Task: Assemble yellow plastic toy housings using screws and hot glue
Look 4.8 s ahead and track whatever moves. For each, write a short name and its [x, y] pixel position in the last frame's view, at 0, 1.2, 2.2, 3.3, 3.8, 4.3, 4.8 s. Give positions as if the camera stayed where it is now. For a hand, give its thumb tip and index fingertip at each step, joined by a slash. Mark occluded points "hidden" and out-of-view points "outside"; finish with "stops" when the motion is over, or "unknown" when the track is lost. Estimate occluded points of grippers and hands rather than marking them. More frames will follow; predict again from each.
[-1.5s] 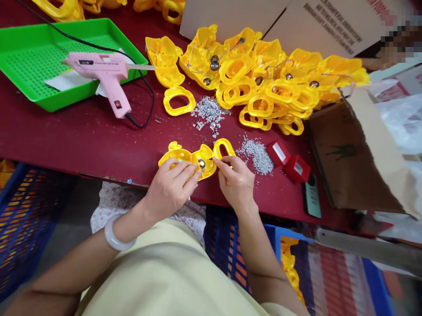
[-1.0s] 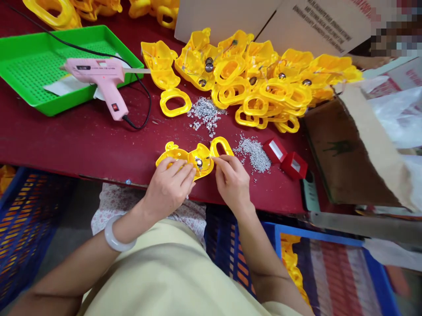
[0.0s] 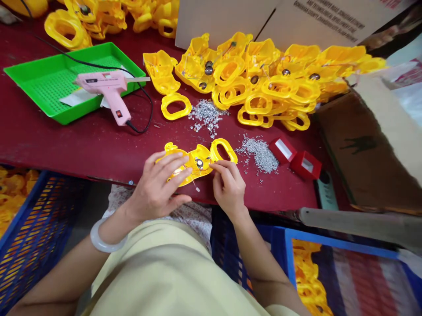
yellow plastic toy housing with loop handle: [195, 162] [151, 178] [137, 175] [13, 178] [6, 178] stops
pink hot glue gun: [109, 89] [109, 89] [109, 89] [108, 88] [120, 108] [128, 137] [135, 140]
left hand: [192, 196]/[194, 170] [167, 173]/[165, 172] [175, 166]/[179, 169] [54, 146]/[65, 150] [48, 144]/[61, 148] stops
right hand: [218, 173]/[209, 165] [189, 177]/[179, 168] [190, 162]/[189, 167] [95, 102]/[104, 107] [110, 126]/[115, 126] [117, 151]/[129, 156] [125, 156]/[138, 164]

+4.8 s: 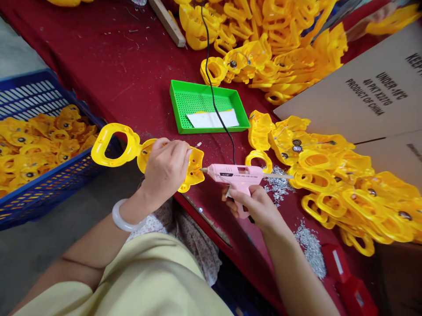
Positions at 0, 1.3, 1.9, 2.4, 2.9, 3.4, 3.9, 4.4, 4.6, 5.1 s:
yellow plastic toy housing with loop handle: [147, 157] [146, 156] [166, 166] [171, 168] [174, 166] [175, 166] [173, 166] [176, 163] stops
pink hot glue gun: [239, 180] [251, 167] [235, 125] stops
left hand: [190, 152]/[191, 155] [189, 150]/[189, 153] [205, 169]/[207, 175] [210, 175]/[207, 178] [209, 170]/[207, 173] [209, 170]/[206, 174] [210, 170]/[207, 175] [209, 179]/[213, 176] [209, 180]/[214, 176] [213, 188]/[216, 180]
right hand: [227, 190]/[224, 199] [246, 182]/[236, 183] [250, 141]/[245, 145] [224, 179]/[223, 180] [223, 176]/[222, 178] [221, 176]/[222, 181] [220, 174]/[221, 181] [221, 174]/[220, 172] stops

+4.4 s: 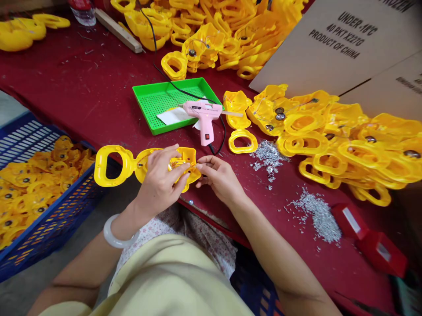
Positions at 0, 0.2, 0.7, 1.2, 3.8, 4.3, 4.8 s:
yellow plastic toy housing with loop handle: [146, 166] [145, 165] [146, 164] [146, 165] [95, 73] stops
yellow plastic toy housing with loop handle: [239, 120] [239, 120] [239, 120] [239, 120] [239, 120] [239, 120] [277, 108]
left hand: [185, 173]/[189, 169] [186, 174]/[191, 169] [193, 180]/[195, 172] [193, 179]/[195, 170] unknown
right hand: [195, 165]/[199, 163] [195, 165]/[199, 162] [196, 166]/[199, 161] [195, 166]/[198, 162] [321, 280]/[297, 258] [264, 141]/[270, 144] [279, 132]/[278, 133]

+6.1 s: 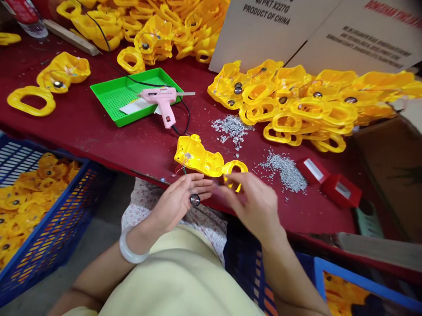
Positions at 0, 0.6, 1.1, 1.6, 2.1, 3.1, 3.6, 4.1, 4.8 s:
small round wired speaker: [194, 200] [213, 188] [201, 179] [185, 171] [190, 166] [200, 155] [223, 170] [221, 177] [223, 182]
left hand: [193, 175]/[204, 178] [184, 175]/[180, 169] [182, 168]/[184, 168] [178, 171]/[180, 170] [174, 171]/[182, 174] [177, 172]/[189, 173] [204, 178]/[208, 161] [221, 182]/[227, 171] [228, 190]/[229, 171]
right hand: [222, 186]/[223, 176] [212, 191]/[211, 183] [201, 180]/[203, 177] [187, 169]/[192, 171] [195, 162]/[186, 159] [195, 156]/[198, 155] [227, 167]/[225, 161] [226, 174]/[226, 163] [226, 180]/[228, 175]

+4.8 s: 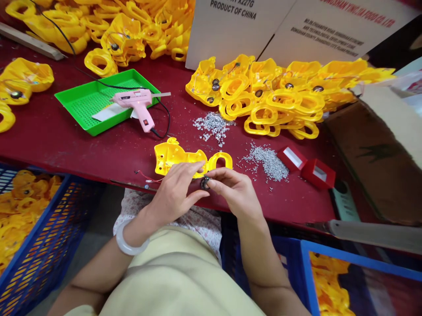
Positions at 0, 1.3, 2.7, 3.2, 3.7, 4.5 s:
small round wired speaker: [205, 183] [194, 165] [193, 165] [198, 170] stops
grey electric screwdriver: [375, 234] [375, 234] [375, 234] [375, 234] [397, 230] [377, 230]
left hand: [209, 191]/[208, 173] [189, 172]/[189, 171] [190, 175]/[187, 175] [191, 155]/[191, 151] [206, 126]/[209, 131] [227, 152]/[226, 154]
right hand: [206, 182]/[209, 176] [198, 163]/[196, 164] [194, 175]/[191, 170] unknown

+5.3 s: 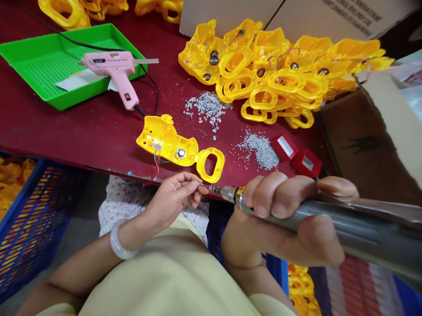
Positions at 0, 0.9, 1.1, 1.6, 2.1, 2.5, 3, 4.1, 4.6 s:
yellow plastic toy housing with loop handle: [181, 150] [190, 156] stops
grey electric screwdriver: [330, 224] [293, 138] [283, 138] [269, 115] [333, 148] [376, 219] [358, 206] [300, 234] [297, 229]
tiny silver screw: [204, 186] [190, 149] [187, 150] hidden hidden hidden hidden hidden hidden
left hand: [204, 181]/[198, 184] [188, 167]/[196, 135] [189, 166]/[196, 135] [189, 164]/[196, 136] [190, 170]/[194, 141] [178, 113]/[182, 112] [200, 134]/[202, 134] [200, 189]/[195, 191] [198, 190]/[194, 191]
right hand: [311, 199]/[314, 189] [242, 128]/[241, 136] [237, 129]/[244, 127] [218, 114]/[229, 115] [251, 136]/[266, 122] [304, 217]/[317, 182] [294, 198]/[298, 173] [287, 231]/[299, 201] [292, 229]/[304, 201]

